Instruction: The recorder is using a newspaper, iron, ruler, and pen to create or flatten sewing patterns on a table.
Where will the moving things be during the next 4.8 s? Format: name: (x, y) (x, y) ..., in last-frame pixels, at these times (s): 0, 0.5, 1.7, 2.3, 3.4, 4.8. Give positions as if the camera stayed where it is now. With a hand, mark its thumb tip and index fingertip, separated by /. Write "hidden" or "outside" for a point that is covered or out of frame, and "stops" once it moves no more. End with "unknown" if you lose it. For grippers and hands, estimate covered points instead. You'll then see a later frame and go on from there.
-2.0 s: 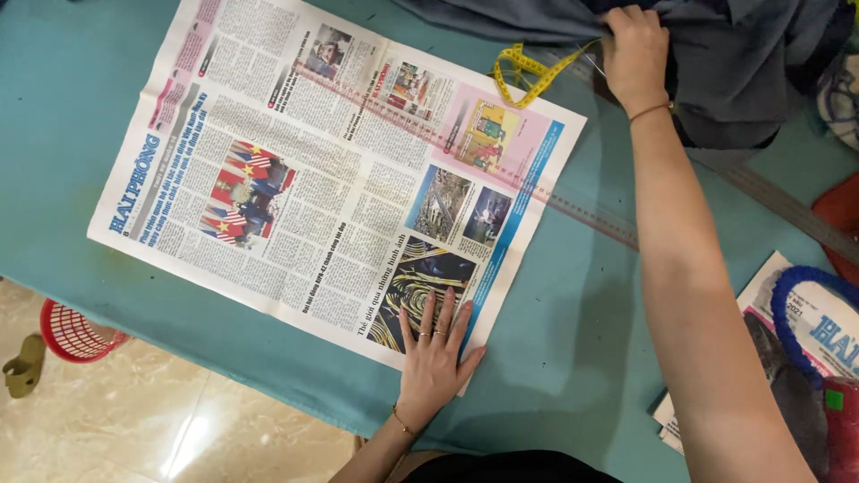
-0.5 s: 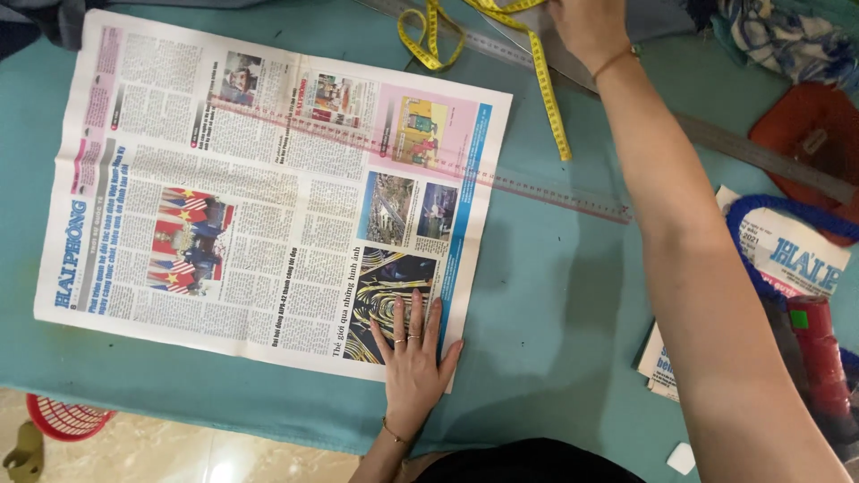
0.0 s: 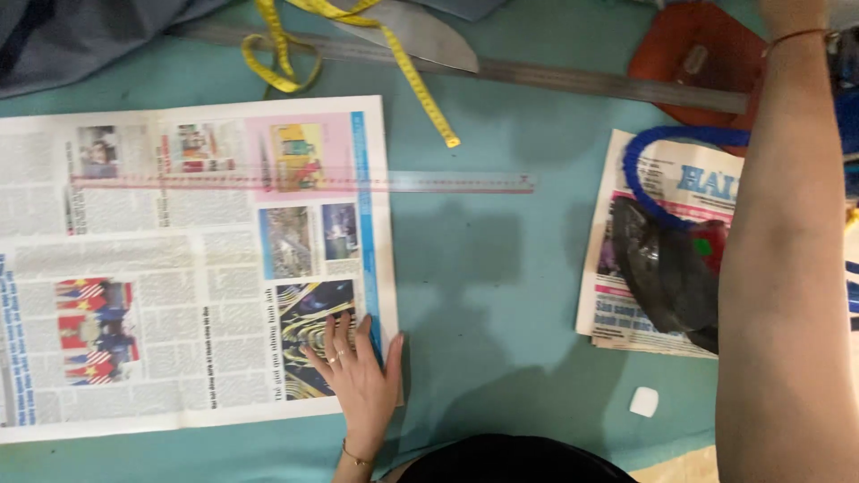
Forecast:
left hand: (398, 338)/(364, 317) (466, 316)/(447, 275) (491, 310)/(473, 271) (494, 305)/(477, 268) (446, 337)/(441, 315) (135, 336)/(119, 352)

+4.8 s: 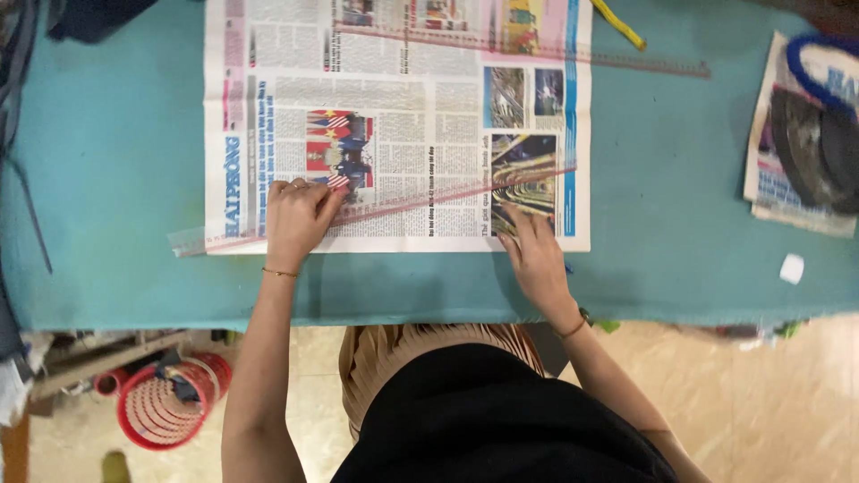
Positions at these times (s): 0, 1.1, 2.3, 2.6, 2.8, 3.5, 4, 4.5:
clear ruler with red markings: (376, 205) (424, 227) (432, 226) (434, 226) (434, 230) (434, 229) (428, 224) (434, 221)
blue pen: hidden (601, 268) (646, 231) (646, 232) (651, 234) (647, 234) (642, 242) (641, 245)
left hand: (344, 192)/(325, 206) (449, 252)/(446, 216) (500, 248)/(502, 224) (504, 250)/(502, 225) (507, 256)/(507, 224) (500, 247)/(506, 223) (497, 244)/(506, 218) (505, 250)/(514, 225)
right hand: (502, 237)/(509, 204) (664, 292)/(639, 260) (630, 228)/(634, 223) (635, 229)/(637, 222) (641, 232)/(643, 222) (638, 232)/(640, 223) (634, 239)/(635, 229) (622, 241)/(630, 234)

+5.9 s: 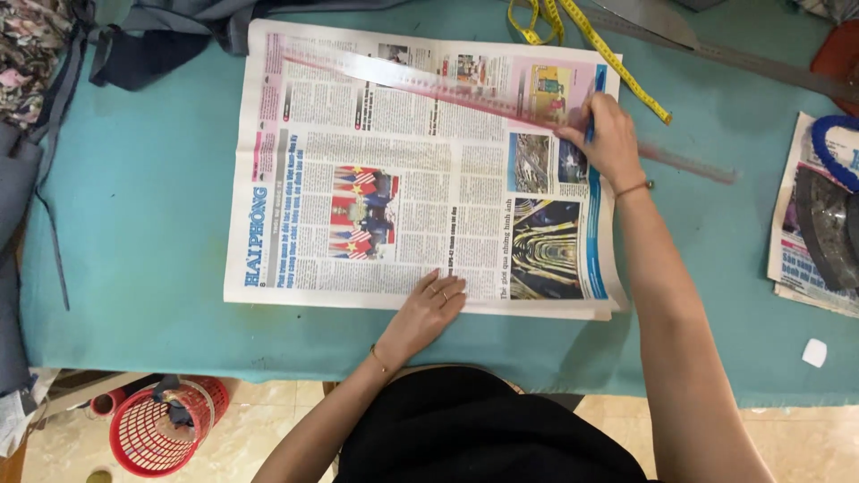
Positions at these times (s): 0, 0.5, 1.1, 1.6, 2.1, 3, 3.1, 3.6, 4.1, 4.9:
newspaper with colour photos: (429, 168) (421, 152) (421, 167) (410, 160) (433, 151) stops
clear ruler with red markings: (517, 118) (679, 144) (687, 161) stops
clear ruler with red markings: (450, 89) (660, 74) (686, 114) stops
blue pen: (595, 105) (706, 133) (529, 268) (588, 267) outside outside outside outside outside (772, 137)
iron with red handle: (832, 228) (832, 228) (832, 228) (832, 228) (852, 197) (853, 176) (851, 172) (843, 160) (852, 162) (816, 177)
left hand: (453, 309)/(458, 298) (453, 283)/(447, 279) (458, 280)/(450, 278) (455, 294)/(457, 276) (460, 288)/(462, 272) (467, 284)/(468, 267) (468, 285)/(469, 268) (474, 282)/(476, 266) (473, 285)/(474, 269) (475, 280)/(471, 254)
right hand: (557, 136)/(589, 117) (666, 134)/(694, 139) (518, 296)/(506, 281) (571, 263)/(576, 245) outside outside outside outside outside (729, 151)/(747, 128)

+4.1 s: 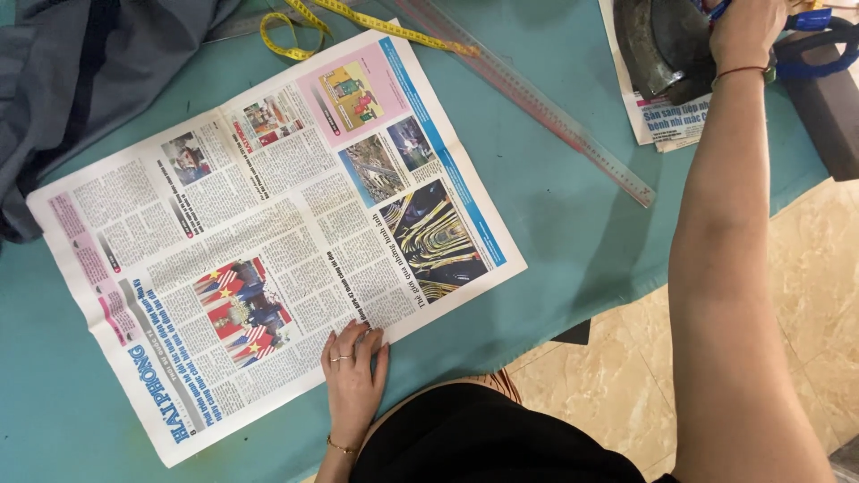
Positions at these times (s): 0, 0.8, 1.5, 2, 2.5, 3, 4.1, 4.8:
newspaper with colour photos: (278, 241) (278, 241) (298, 283) (291, 300) stops
blue pen: (719, 9) (574, 79) (419, 305) (394, 334) (388, 336) (389, 334) (387, 335) (383, 340)
iron with red handle: (674, 43) (639, 88) stops
left hand: (384, 347)/(376, 334) (382, 343)/(364, 323) (365, 384)/(354, 375) (358, 388)/(353, 364) (357, 393)/(350, 367) (359, 391)/(352, 366) stops
right hand: (731, 6)/(729, 2) (548, 105)/(549, 80) (417, 339)/(405, 322) (395, 356)/(386, 348) (390, 359)/(389, 348) (391, 357)/(396, 346) (389, 358)/(391, 343) (393, 350)/(391, 346)

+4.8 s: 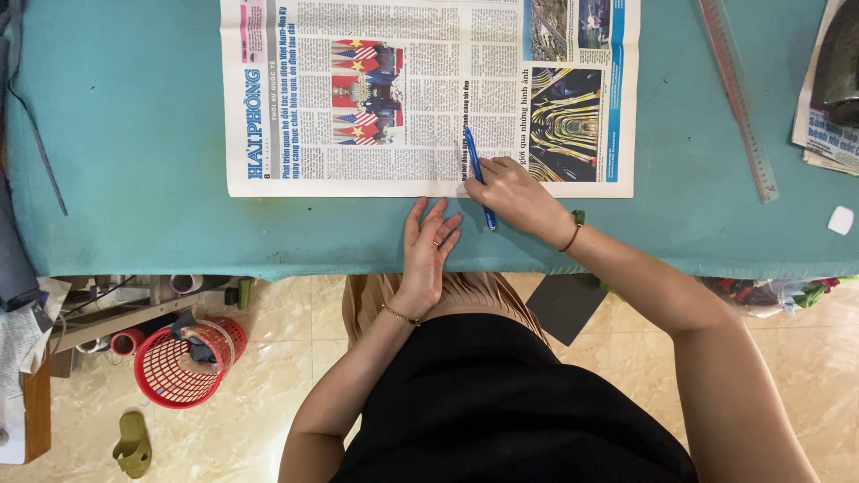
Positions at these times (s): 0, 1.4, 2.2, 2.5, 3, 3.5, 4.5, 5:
newspaper with colour photos: (429, 81) (557, 77) (550, 90) (526, 70) (515, 76) (515, 76) (474, 93) (397, 137)
black-and-white newspaper sheet: hidden (297, 142) (289, 122) (302, 126) (297, 129) (298, 138) (144, 194) (72, 192)
blue pen: (479, 178) hidden outside (592, 7) (456, 62) (350, 183) (770, 75) (489, 81)
left hand: (435, 214)/(425, 198) (147, 148)/(157, 166) (118, 124)/(137, 137) (190, 145)/(136, 130) (227, 156)/(191, 141) (285, 134)/(289, 126) (39, 234)/(44, 239) outside

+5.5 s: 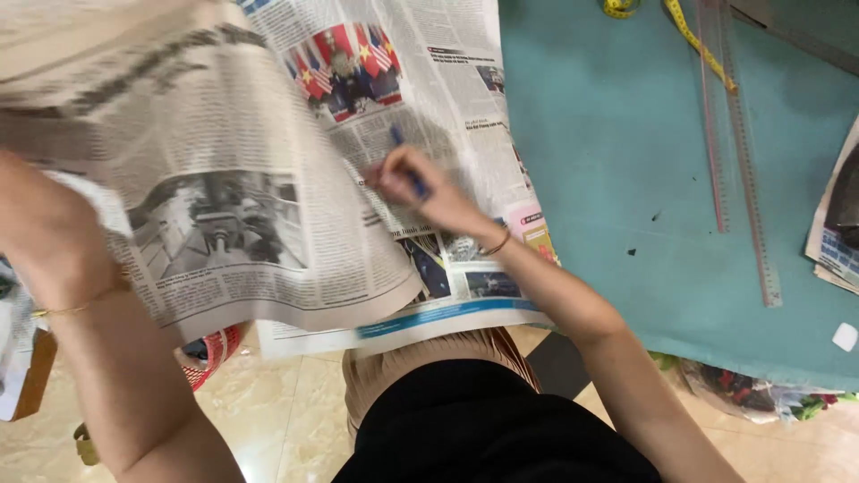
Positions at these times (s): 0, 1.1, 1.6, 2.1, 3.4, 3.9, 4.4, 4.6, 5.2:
newspaper with colour photos: (429, 161) (377, 225) (377, 225) (429, 117) (440, 111) (403, 95) (404, 77) (408, 94) (395, 46)
black-and-white newspaper sheet: (201, 168) (496, 170) (797, 53) outside outside outside outside hidden hidden
blue pen: (408, 164) (610, 66) (849, 158) (824, 178) (698, 84) outside (519, 52) (444, 131) (568, 92)
left hand: outside/(9, 99) (516, 73)/(525, 11) (351, 155)/(335, 126) (321, 201)/(288, 175) (311, 191)/(253, 183) (286, 185)/(250, 162) (372, 254)/(362, 192) (381, 290)/(394, 240) (284, 168)/(314, 153)
right hand: (384, 186)/(385, 177) (575, 43)/(581, 27) outside (816, 144)/(843, 146) (693, 67)/(704, 62) (606, 26)/outside (506, 59)/(495, 26) (425, 158)/(426, 116) (546, 103)/(545, 113)

